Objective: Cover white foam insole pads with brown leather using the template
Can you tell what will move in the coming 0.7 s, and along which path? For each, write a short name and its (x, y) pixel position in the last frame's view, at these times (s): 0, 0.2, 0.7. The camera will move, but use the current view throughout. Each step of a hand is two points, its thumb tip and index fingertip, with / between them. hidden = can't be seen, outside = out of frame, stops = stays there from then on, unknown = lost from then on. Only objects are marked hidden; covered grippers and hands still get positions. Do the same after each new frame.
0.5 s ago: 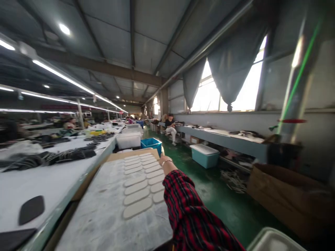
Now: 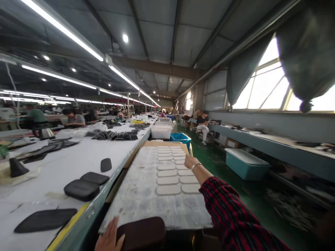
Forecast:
left hand: (124, 231)/(125, 216) (141, 246)/(140, 222) (139, 246)/(142, 221)
right hand: (178, 162)/(179, 158) (159, 203)/(159, 190) outside/(144, 217)

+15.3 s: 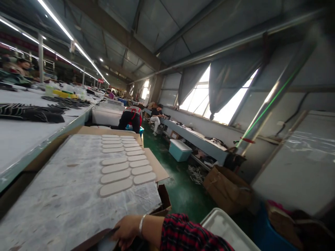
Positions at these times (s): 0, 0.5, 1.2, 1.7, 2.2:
oval template with brown leather cover: (99, 243) (102, 236) outside outside outside
right hand: (111, 242)/(114, 242) outside/(111, 231) (97, 233)/(99, 236) (92, 240)/(93, 244) (113, 243)/(111, 234)

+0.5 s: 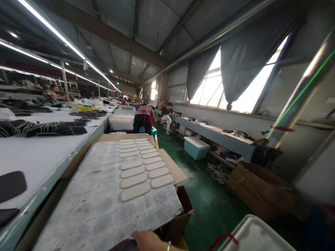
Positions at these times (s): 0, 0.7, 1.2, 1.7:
oval template with brown leather cover: (125, 247) outside outside outside
right hand: outside/(133, 240) (120, 243)/(123, 246) outside outside/(133, 245)

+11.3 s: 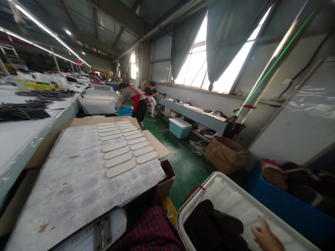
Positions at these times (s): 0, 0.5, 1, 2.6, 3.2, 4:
oval template with brown leather cover: (94, 235) (94, 235) (94, 235) outside outside (77, 250)

